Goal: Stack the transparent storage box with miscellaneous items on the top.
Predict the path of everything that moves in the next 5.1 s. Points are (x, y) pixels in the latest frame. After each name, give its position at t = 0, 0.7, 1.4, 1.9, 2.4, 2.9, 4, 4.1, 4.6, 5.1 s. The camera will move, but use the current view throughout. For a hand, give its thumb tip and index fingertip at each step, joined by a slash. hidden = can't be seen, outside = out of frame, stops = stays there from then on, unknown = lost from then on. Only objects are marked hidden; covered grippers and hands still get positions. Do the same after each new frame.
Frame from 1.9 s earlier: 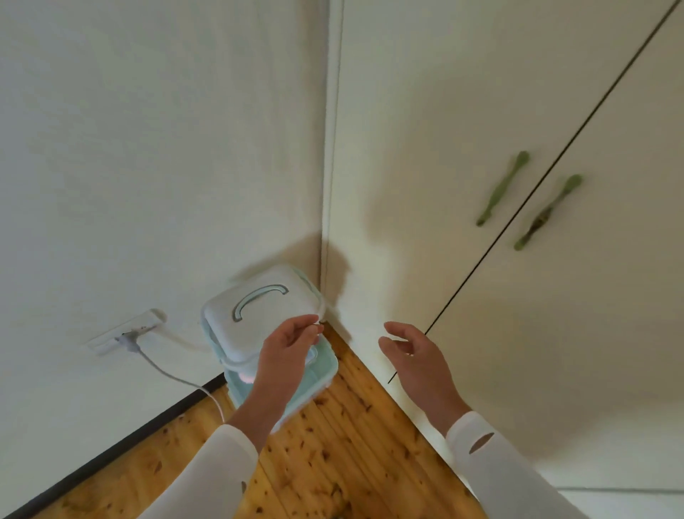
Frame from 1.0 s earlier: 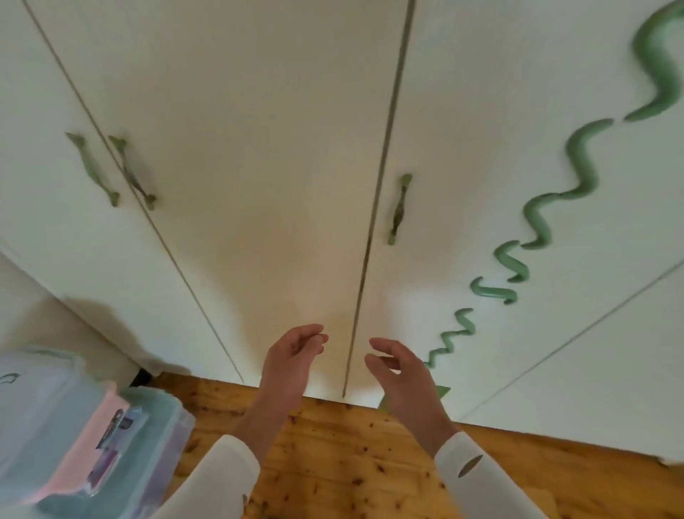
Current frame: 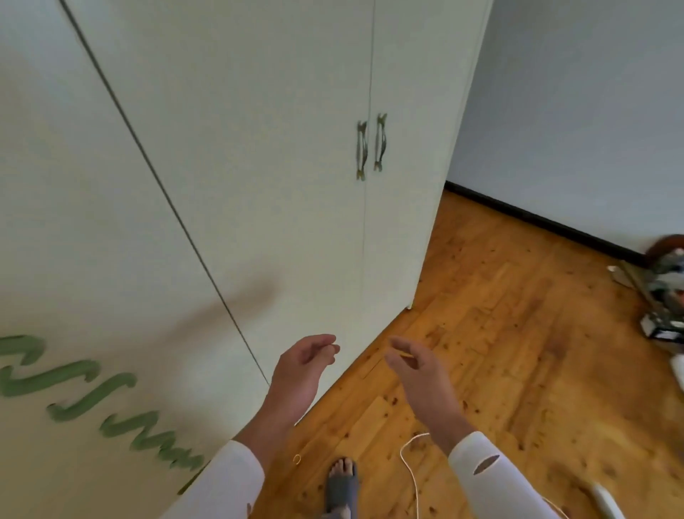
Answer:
left hand: (329, 344)/(337, 335) (429, 241)/(436, 238) (520, 198)/(526, 195) (561, 169)/(565, 169) (547, 136)/(548, 136) (515, 123)/(516, 124) (441, 118)/(442, 119) (440, 119)/(443, 118) (438, 127)/(440, 126) (423, 155)/(422, 156)
right hand: (388, 347)/(388, 335) (473, 251)/(475, 249) (562, 206)/(563, 205) (602, 172)/(602, 171) (585, 131)/(585, 130) (542, 114)/(540, 114) (466, 115)/(464, 117) (465, 116)/(463, 119) (460, 125)/(458, 127) (441, 158)/(439, 160)

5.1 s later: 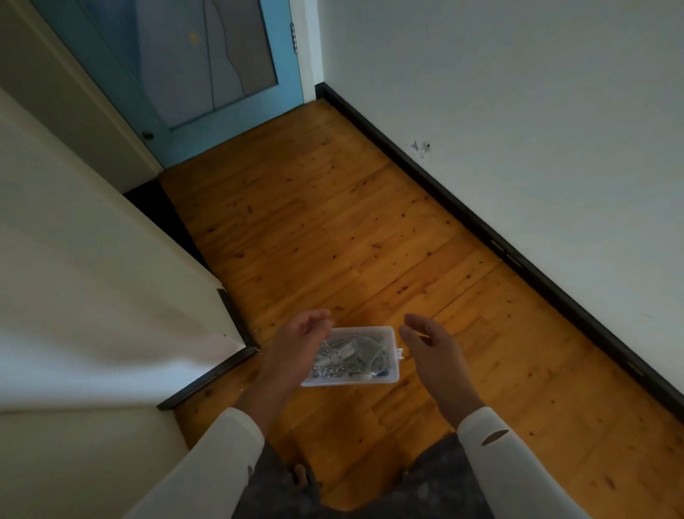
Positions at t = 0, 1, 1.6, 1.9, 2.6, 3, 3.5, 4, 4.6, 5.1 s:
transparent storage box with miscellaneous items: (349, 356) (348, 354) (349, 354) (349, 354) (357, 348) (363, 356) (359, 354) (346, 439) outside outside
left hand: (330, 318)/(333, 312) (326, 353)/(298, 336) (325, 356)/(303, 338) (323, 356)/(301, 336) (323, 352)/(303, 333) (314, 363)/(287, 340) (286, 380)/(245, 349) outside/(174, 512) outside unknown
right hand: (405, 322)/(404, 312) (370, 353)/(399, 338) (372, 358)/(392, 341) (373, 360)/(392, 342) (389, 355)/(406, 335) (411, 361)/(430, 331) (441, 361)/(458, 311) (464, 479)/(468, 378) outside unknown

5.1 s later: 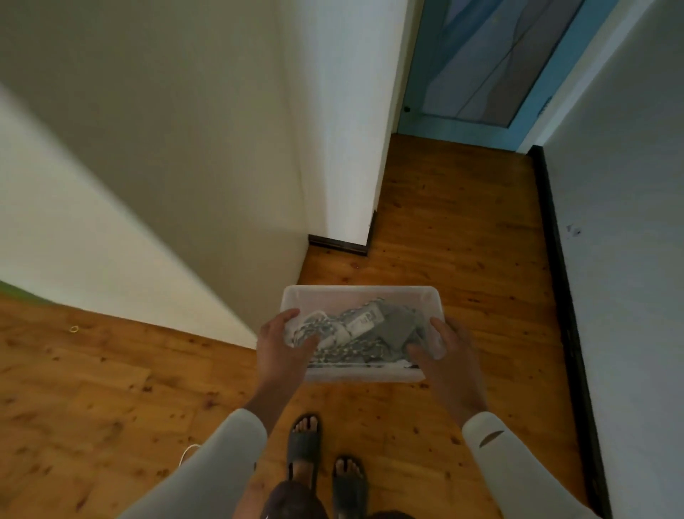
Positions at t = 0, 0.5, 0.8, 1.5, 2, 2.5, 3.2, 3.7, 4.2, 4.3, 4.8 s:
transparent storage box with miscellaneous items: (362, 332) (274, 376) (198, 411) outside outside outside outside outside outside outside outside
left hand: (317, 333)/(298, 309) (223, 398)/(196, 379) (149, 450)/(114, 439) outside outside outside outside outside outside outside outside
right hand: (412, 339)/(426, 314) (324, 370)/(331, 340) (253, 385)/(260, 348) (3, 459)/(19, 405) outside outside outside outside outside outside outside

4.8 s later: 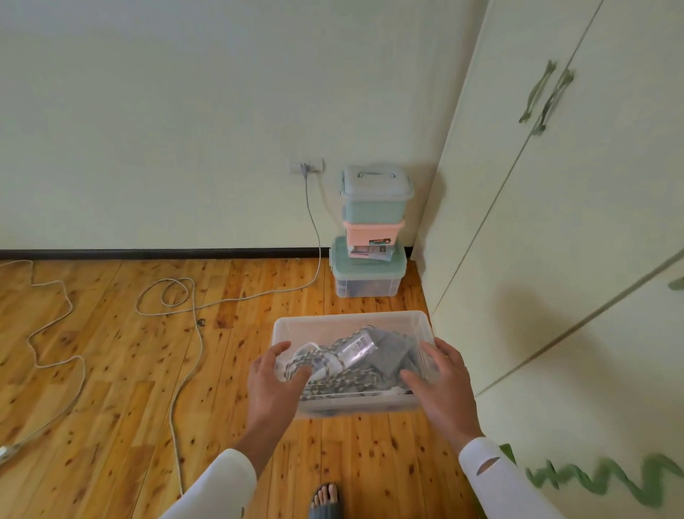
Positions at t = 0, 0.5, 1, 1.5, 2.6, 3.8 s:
transparent storage box with miscellaneous items: (354, 362) (352, 290) (388, 230) (389, 197) (380, 134) (381, 134)
left hand: (307, 362)/(289, 338) (313, 291)/(298, 272) (355, 228)/(342, 215) (359, 194)/(348, 183) (353, 132)/(341, 125) (354, 132)/(341, 128)
right hand: (400, 366)/(418, 339) (390, 294)/(407, 275) (423, 231)/(435, 219) (419, 198)/(431, 189) (409, 133)/(414, 128) (409, 135)/(411, 131)

